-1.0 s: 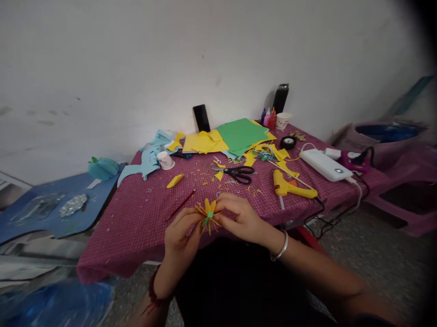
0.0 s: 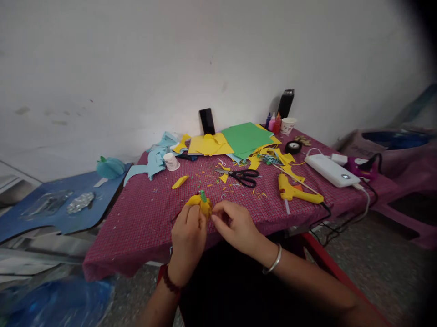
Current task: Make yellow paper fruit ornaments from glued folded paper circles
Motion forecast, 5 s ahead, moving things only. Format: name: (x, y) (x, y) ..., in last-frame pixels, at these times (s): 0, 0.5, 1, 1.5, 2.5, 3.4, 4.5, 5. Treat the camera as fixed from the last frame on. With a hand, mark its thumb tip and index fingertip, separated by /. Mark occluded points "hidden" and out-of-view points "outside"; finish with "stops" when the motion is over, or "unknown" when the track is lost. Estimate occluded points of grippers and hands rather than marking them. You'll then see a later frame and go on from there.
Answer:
yellow paper fruit with green stem: (200, 205) (208, 207) (210, 218) (211, 216) (214, 228) (222, 256) (223, 236) (221, 233)
left hand: (200, 211)/(203, 212) (190, 213)/(190, 208) (207, 198)/(206, 203) (201, 208)/(202, 198) (205, 222)/(207, 225) (212, 241)/(213, 246) (216, 235)/(221, 241) (214, 233)/(220, 243)
right hand: (214, 217)/(213, 217) (215, 202)/(219, 208) (219, 210)/(223, 216) (218, 207)/(223, 215) (218, 219)/(222, 222) (227, 244)/(228, 250) (230, 232)/(232, 237) (231, 230)/(229, 236)

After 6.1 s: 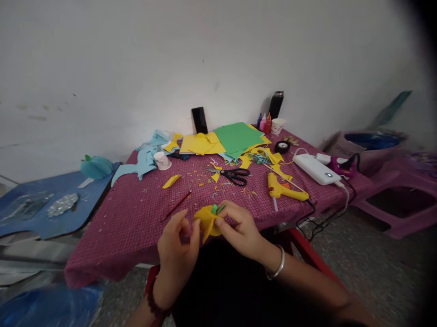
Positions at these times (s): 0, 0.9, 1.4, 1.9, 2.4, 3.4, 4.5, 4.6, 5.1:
yellow paper fruit with green stem: (208, 221) (204, 223) (210, 228) (211, 235) (210, 228) (212, 242) (209, 217) (212, 213) (202, 208)
left hand: (194, 221)/(194, 217) (192, 230)/(201, 229) (198, 234)/(207, 234) (202, 234)/(210, 241) (201, 231)/(208, 233) (208, 239)/(212, 245) (193, 216)/(198, 217) (185, 214)/(189, 211) (193, 214)/(192, 224)
right hand: (216, 219)/(219, 229) (228, 222)/(224, 220) (221, 227)/(222, 227) (217, 230)/(217, 239) (221, 230)/(220, 231) (219, 238)/(219, 247) (220, 215)/(221, 220) (222, 212)/(221, 218) (209, 206)/(210, 211)

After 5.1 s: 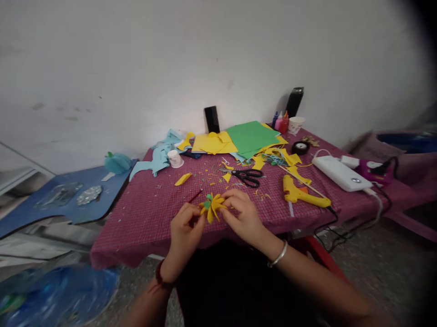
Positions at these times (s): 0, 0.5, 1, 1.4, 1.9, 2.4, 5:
yellow paper fruit with green stem: (212, 207) (138, 179) (145, 178) (147, 178) (144, 179) (129, 194) (112, 179)
left hand: (202, 212)/(202, 222) (136, 185)/(134, 192) (146, 186)/(143, 188) (134, 190)/(132, 188) (141, 179)/(139, 181) (128, 197)/(123, 198) (114, 181)/(110, 183)
right hand: (219, 206)/(220, 211) (206, 184)/(203, 185) (213, 182)/(210, 182) (217, 180)/(215, 180) (218, 176)/(214, 177) (217, 179)/(213, 181) unknown

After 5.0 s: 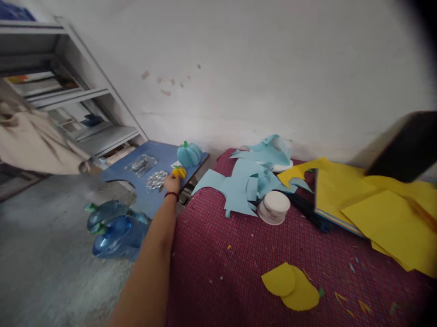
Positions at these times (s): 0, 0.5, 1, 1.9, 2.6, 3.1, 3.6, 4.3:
flat yellow paper circle: (299, 292) (299, 292) (299, 292) (285, 267) outside outside hidden hidden
folded yellow paper circle: (279, 280) (279, 280) (279, 280) (275, 262) outside hidden hidden hidden
left hand: (180, 175)/(176, 175) (164, 167)/(160, 166) outside (283, 264)/(285, 263) outside outside unknown

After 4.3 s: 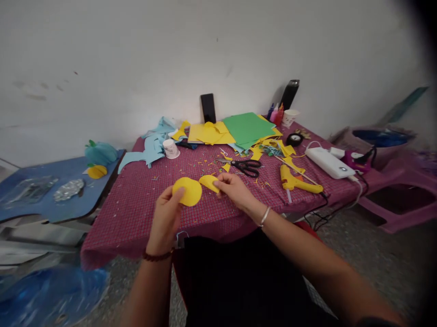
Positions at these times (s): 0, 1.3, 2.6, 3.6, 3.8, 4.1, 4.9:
flat yellow paper circle: (187, 192) (224, 210) (211, 223) (208, 232) (206, 232) (210, 231) (213, 229)
folded yellow paper circle: (210, 183) (232, 206) (223, 212) (225, 218) (226, 222) (228, 222) (230, 216)
left hand: (184, 189)/(183, 187) (220, 207)/(222, 209) (210, 204)/(218, 204) (207, 208)/(216, 217) (208, 206)/(217, 218) (211, 207)/(217, 218) (212, 205)/(217, 213)
right hand: (211, 183)/(213, 190) (243, 202)/(239, 206) (237, 215)/(235, 222) (239, 225)/(234, 220) (242, 225)/(231, 218) (245, 229)/(233, 218) (245, 214)/(234, 213)

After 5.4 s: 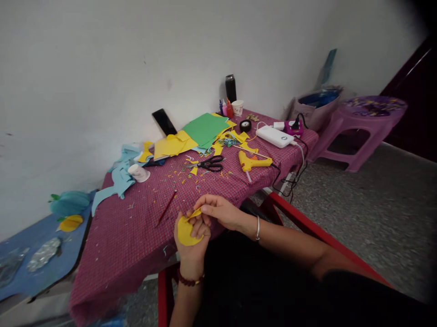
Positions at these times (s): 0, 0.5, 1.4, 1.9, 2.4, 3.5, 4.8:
flat yellow paper circle: (188, 233) (189, 233) (184, 236) (189, 240) (157, 181) (164, 179) (166, 181)
folded yellow paper circle: (195, 213) (195, 214) (199, 215) (194, 212) (175, 163) (170, 169) (167, 178)
left hand: (184, 213)/(188, 218) (182, 214)/(188, 218) (174, 217)/(188, 215) (188, 212)/(192, 218) (151, 161)/(164, 170) (162, 175)/(166, 176) (164, 176)/(166, 178)
right hand: (199, 209)/(196, 210) (199, 209)/(197, 211) (200, 210)/(198, 212) (194, 214)/(197, 214) (174, 166)/(173, 163) (168, 169)/(170, 168) (169, 179)/(170, 177)

